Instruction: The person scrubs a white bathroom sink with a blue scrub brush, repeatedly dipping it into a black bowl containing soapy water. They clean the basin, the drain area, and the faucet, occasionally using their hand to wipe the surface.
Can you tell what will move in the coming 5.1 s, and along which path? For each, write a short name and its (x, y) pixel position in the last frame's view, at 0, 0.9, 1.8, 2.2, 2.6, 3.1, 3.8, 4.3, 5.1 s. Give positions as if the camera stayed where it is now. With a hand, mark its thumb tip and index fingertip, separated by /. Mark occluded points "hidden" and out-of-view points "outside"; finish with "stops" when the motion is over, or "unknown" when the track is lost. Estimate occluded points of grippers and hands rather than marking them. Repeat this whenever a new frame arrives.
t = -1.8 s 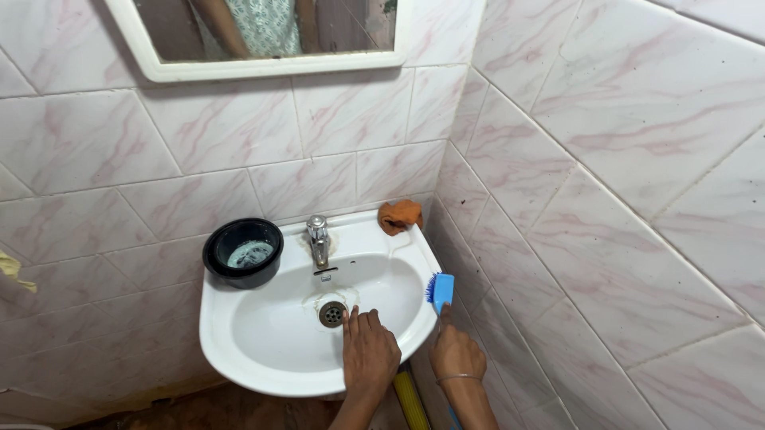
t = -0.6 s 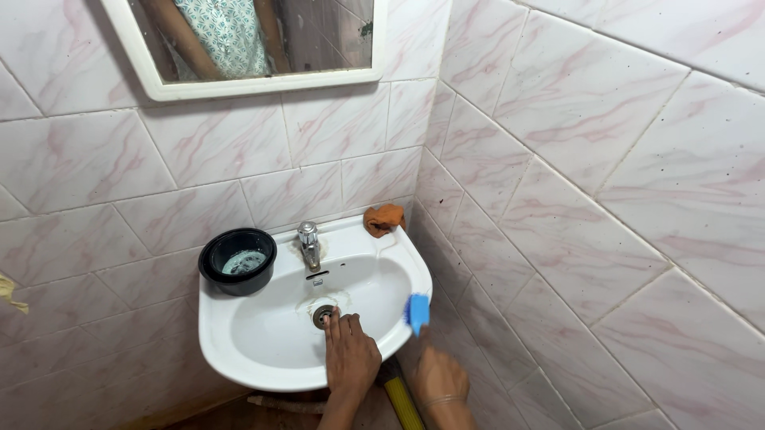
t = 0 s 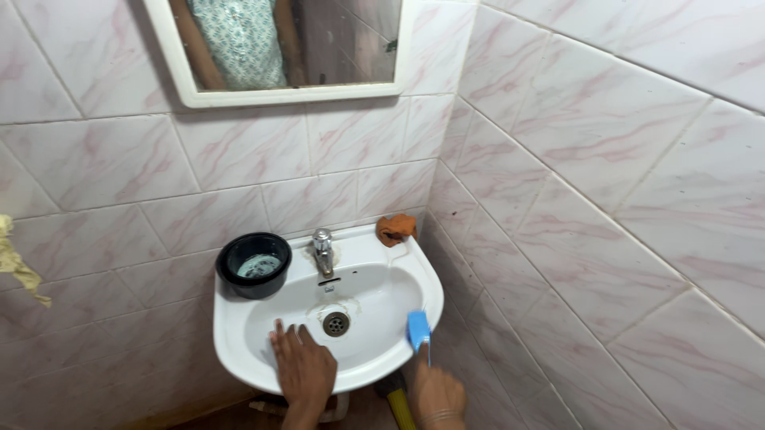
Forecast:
blue scrub brush: (418, 333) (323, 376) (265, 359) (240, 323) (242, 323) (251, 340) (259, 257) (251, 254) (269, 335)
left hand: (316, 349)/(297, 327) (245, 350)/(220, 336) (228, 353)/(214, 339) (230, 352)/(216, 335) (231, 355)/(217, 334) (229, 353)/(214, 333) (232, 367)/(208, 340) (235, 367)/(209, 335) (229, 359)/(214, 335)
right hand: (415, 376)/(428, 341) (357, 413)/(338, 386) (299, 373)/(278, 360) (268, 335)/(250, 328) (271, 339)/(253, 329) (286, 359)/(264, 346) (290, 272)/(276, 265) (272, 262)/(279, 265) (292, 349)/(281, 342)

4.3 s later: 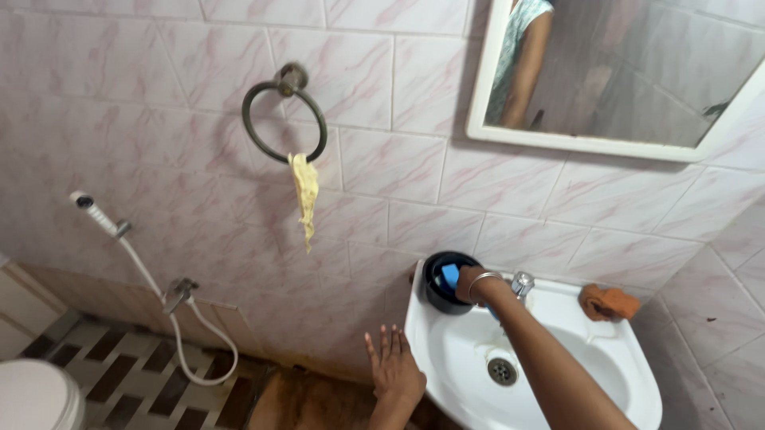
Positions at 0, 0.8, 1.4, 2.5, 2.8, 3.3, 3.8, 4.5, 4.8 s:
blue scrub brush: (451, 276) (461, 366) (444, 355) (447, 365) (498, 412) (545, 424) (511, 418) (506, 414) (451, 364)
left hand: (411, 374)/(397, 333) (407, 364)/(399, 334) (406, 362)/(400, 333) (407, 378)/(393, 337) (412, 376)/(399, 334) (414, 380)/(396, 336) (433, 378)/(410, 333) (431, 372)/(408, 330) (428, 367)/(407, 330)
right hand: (468, 291)/(471, 296) (481, 393)/(467, 378) (463, 386)/(447, 370) (473, 397)/(452, 376) outside/(509, 421) outside outside/(521, 423) outside/(518, 426) (496, 406)/(461, 378)

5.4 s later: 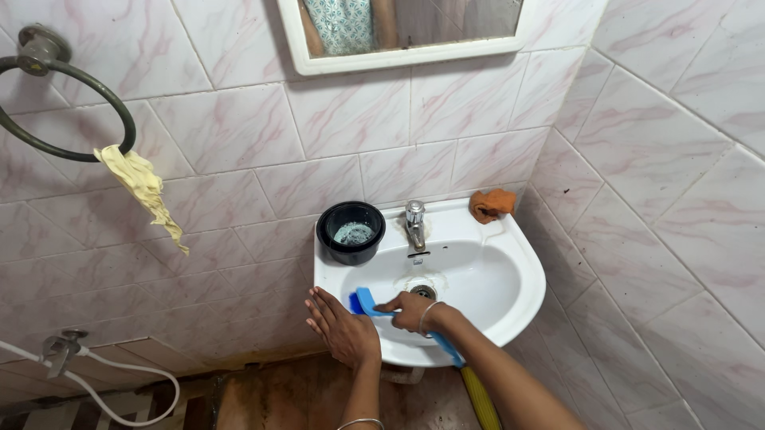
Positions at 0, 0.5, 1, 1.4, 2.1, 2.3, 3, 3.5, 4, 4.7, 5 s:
blue scrub brush: (366, 303) (394, 320) (407, 325) (376, 312) (387, 315) (419, 324) (418, 318) (426, 305) (410, 294) (419, 301) (412, 317)
right hand: (401, 324)/(371, 308) (436, 332)/(400, 326) (457, 331)/(418, 329) (416, 325)/(384, 318) (431, 324)/(398, 318) (471, 329)/(432, 328) (450, 321)/(420, 322) (452, 311)/(430, 309) (424, 307)/(425, 299) (440, 311)/(432, 307) (444, 324)/(416, 322)

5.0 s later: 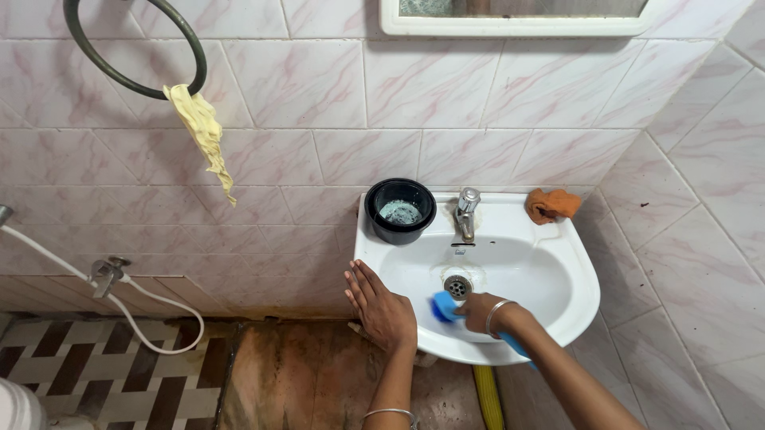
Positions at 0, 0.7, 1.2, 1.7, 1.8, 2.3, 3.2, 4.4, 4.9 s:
blue scrub brush: (446, 307) (427, 303) (461, 309) (462, 287) (479, 302) (476, 288) (476, 317) (496, 309) (473, 295)
left hand: (383, 296)/(354, 261) (384, 294)/(355, 262) (380, 295)/(352, 262) (381, 295)/(354, 261) (382, 296)/(355, 262) (381, 295)/(353, 262) (406, 301)/(382, 266) stops
right hand: (479, 321)/(449, 313) (467, 321)/(437, 307) (498, 321)/(466, 314) (474, 305)/(477, 300) (496, 312)/(504, 320) (483, 313)/(485, 312) (497, 326)/(496, 332) (524, 324)/(526, 327) (483, 306)/(491, 316)

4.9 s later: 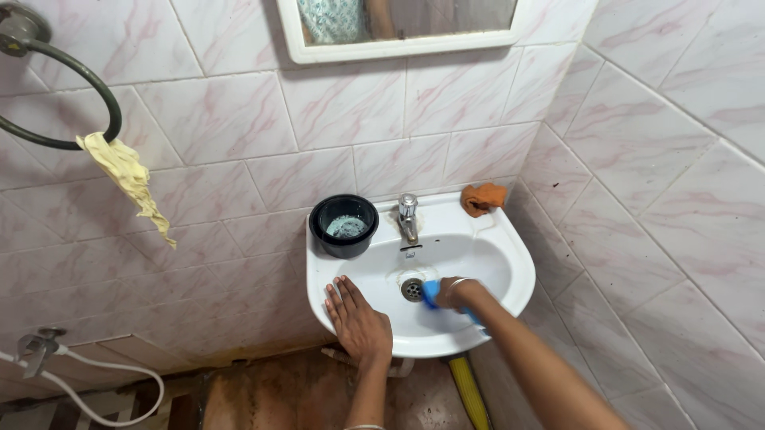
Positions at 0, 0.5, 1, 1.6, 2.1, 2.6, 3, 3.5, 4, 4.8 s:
blue scrub brush: (432, 293) (430, 271) (396, 313) (404, 321) (397, 311) (400, 312) (410, 322) (404, 327) (399, 324) (389, 321)
left hand: (364, 308)/(340, 276) (367, 308)/(341, 278) (372, 305)/(343, 277) (369, 288)/(339, 273) (366, 289)/(337, 273) (367, 289)/(339, 272) (368, 289)/(340, 273) (366, 290)/(340, 273) stops
right hand: (442, 301)/(451, 309) (436, 284)/(442, 288) (436, 317)/(402, 313) (428, 327)/(395, 317) (413, 323)/(385, 315) (419, 321)/(389, 312) (461, 334)/(418, 324) (437, 335)/(397, 321) (413, 332)/(385, 320) (415, 339)/(396, 327)

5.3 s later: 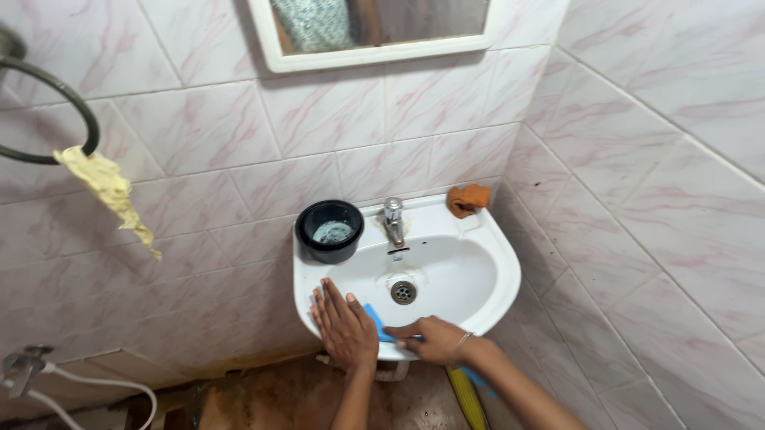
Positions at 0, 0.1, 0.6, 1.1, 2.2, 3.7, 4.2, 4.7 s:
blue scrub brush: (377, 325) (371, 321) (401, 329) (477, 301) (487, 306) (500, 241) (496, 240) (516, 278)
left hand: (349, 296)/(324, 279) (348, 295)/(324, 279) (349, 295)/(326, 279) (350, 297)/(326, 282) (347, 298)/(324, 284) (424, 303)/(406, 279) stops
right hand: (400, 346)/(384, 333) (401, 347)/(383, 335) (434, 358)/(410, 336) (503, 327)/(487, 312) (510, 351)/(500, 323) (508, 266)/(503, 248) (501, 269)/(499, 250) (515, 307)/(517, 287)

